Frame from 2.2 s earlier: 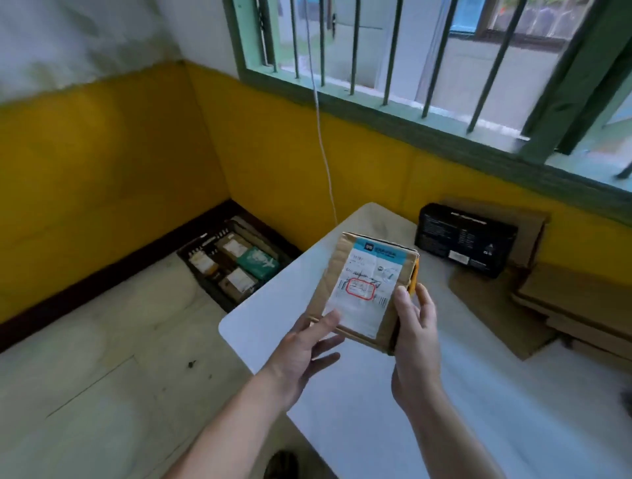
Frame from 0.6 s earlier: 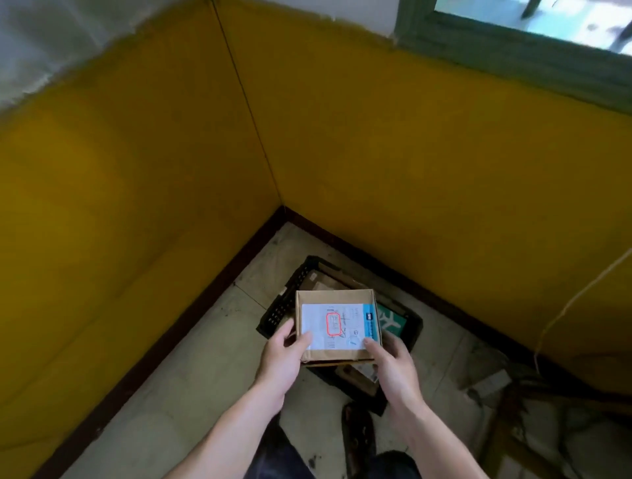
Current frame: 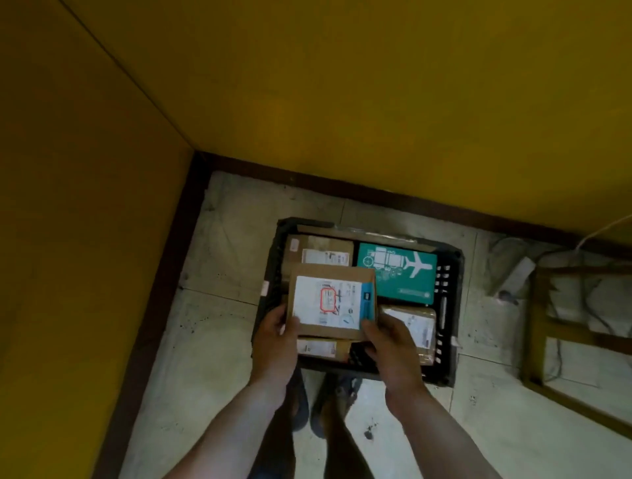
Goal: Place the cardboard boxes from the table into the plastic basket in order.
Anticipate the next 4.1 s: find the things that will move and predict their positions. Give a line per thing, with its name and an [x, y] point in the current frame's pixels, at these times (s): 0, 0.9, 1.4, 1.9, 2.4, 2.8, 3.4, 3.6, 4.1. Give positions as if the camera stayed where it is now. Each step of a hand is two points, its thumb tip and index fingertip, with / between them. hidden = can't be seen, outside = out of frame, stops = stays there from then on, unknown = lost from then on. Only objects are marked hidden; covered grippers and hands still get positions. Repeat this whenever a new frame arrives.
small cardboard box with blue-striped label: [333, 301] [310, 250] stops
left hand: [298, 312]/[299, 300] [300, 287]/[300, 275] [378, 292]/[378, 275] unknown
right hand: [361, 324]/[369, 318] [347, 285]/[356, 275] [455, 321]/[457, 300] unknown

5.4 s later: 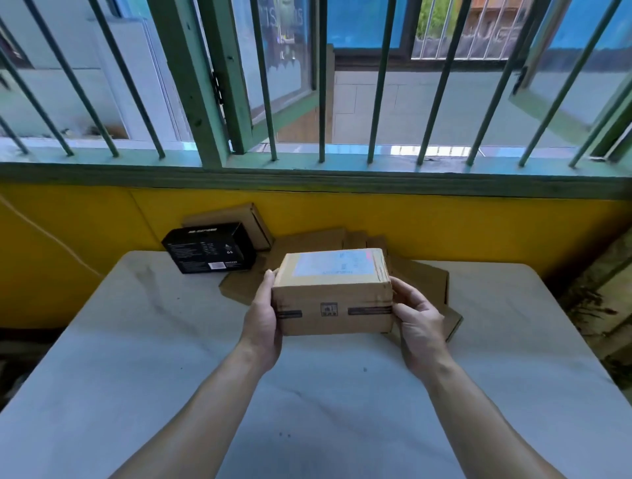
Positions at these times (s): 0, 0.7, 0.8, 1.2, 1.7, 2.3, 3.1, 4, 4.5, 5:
thick cardboard box with red-marked white label: [333, 290] [331, 253] [328, 249] [320, 251] [229, 324] outside outside outside [28, 372] [29, 374]
left hand: [270, 271]/[300, 266] [253, 261]/[265, 224] [240, 259]/[255, 218] [215, 267]/[235, 218] [151, 357]/[141, 317] outside outside outside outside/[9, 372] outside
right hand: [387, 305]/[385, 279] [400, 276]/[399, 239] [402, 273]/[404, 233] [396, 273]/[401, 233] [300, 321]/[283, 288] outside outside outside [32, 376]/[42, 372] [20, 375]/[14, 371]

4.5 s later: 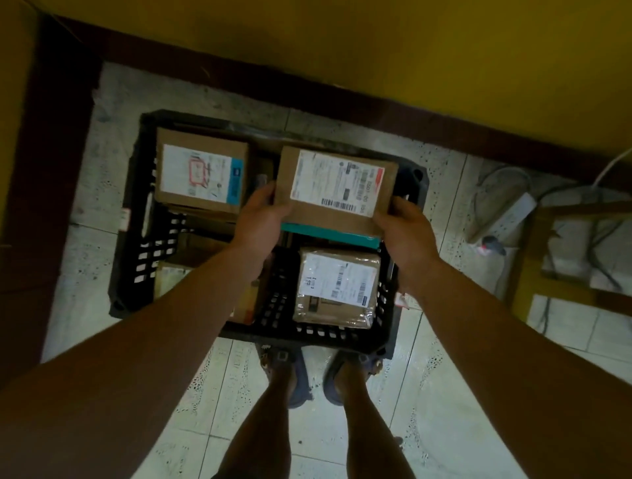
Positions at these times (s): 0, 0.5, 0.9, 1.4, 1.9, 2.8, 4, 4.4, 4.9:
right hand: [370, 210]/[372, 197] [417, 232]/[412, 224] unknown

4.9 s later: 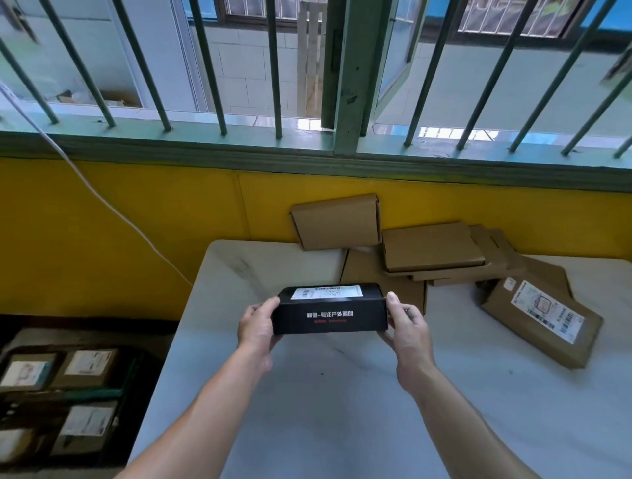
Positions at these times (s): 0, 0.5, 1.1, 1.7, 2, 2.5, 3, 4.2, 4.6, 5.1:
black box with white label: [329, 307] [333, 303] [382, 300] [264, 366] outside outside outside [15, 411] [10, 407] [10, 407]
left hand: [277, 298]/[275, 303] [274, 313]/[271, 296] [297, 379]/[283, 310] outside/[139, 426] outside outside outside outside outside outside
right hand: [391, 295]/[385, 310] [386, 313]/[390, 312] [504, 340]/[508, 331] [364, 391]/[366, 375] [116, 477]/[125, 478] outside outside [14, 404]/[10, 403] [3, 408]/[6, 408] outside

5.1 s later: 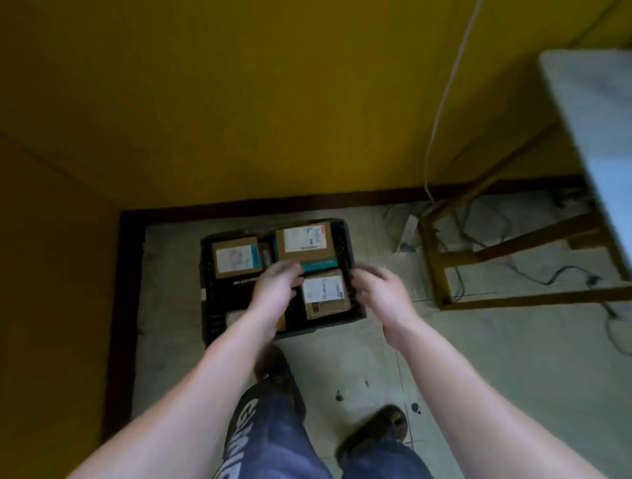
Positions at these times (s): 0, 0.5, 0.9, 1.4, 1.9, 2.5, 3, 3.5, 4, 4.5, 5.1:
left hand: [298, 266]/[302, 259] outside outside outside outside outside outside outside outside outside outside
right hand: [354, 270]/[351, 262] outside outside outside outside outside outside outside outside outside outside

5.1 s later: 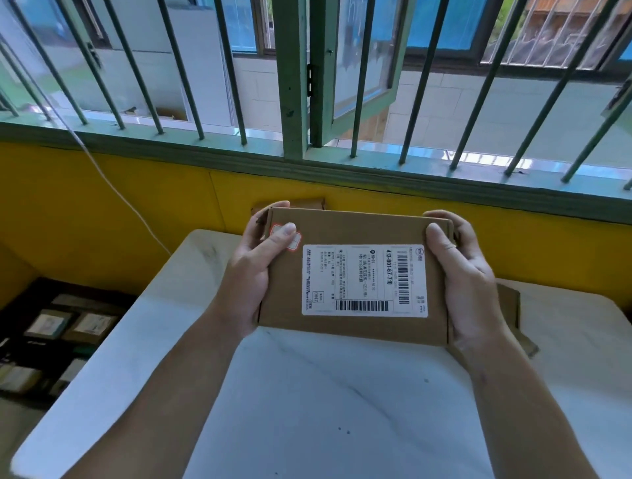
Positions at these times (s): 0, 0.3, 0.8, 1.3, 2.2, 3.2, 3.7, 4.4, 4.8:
flat cardboard box with white label and small red sticker: [355, 276] [288, 324] [35, 412] outside [21, 367] [71, 381] [71, 381] hidden hidden
left hand: [294, 228]/[289, 210] [219, 323]/[231, 318] outside outside outside [26, 360]/[35, 359] outside outside/[15, 333] [111, 362]/[126, 362]
right hand: [427, 230]/[426, 218] [331, 282]/[328, 278] [49, 357]/[49, 353] outside [25, 350]/[33, 348] [61, 365]/[54, 362] outside/[22, 298] [17, 398]/[47, 386] [146, 427]/[170, 415]

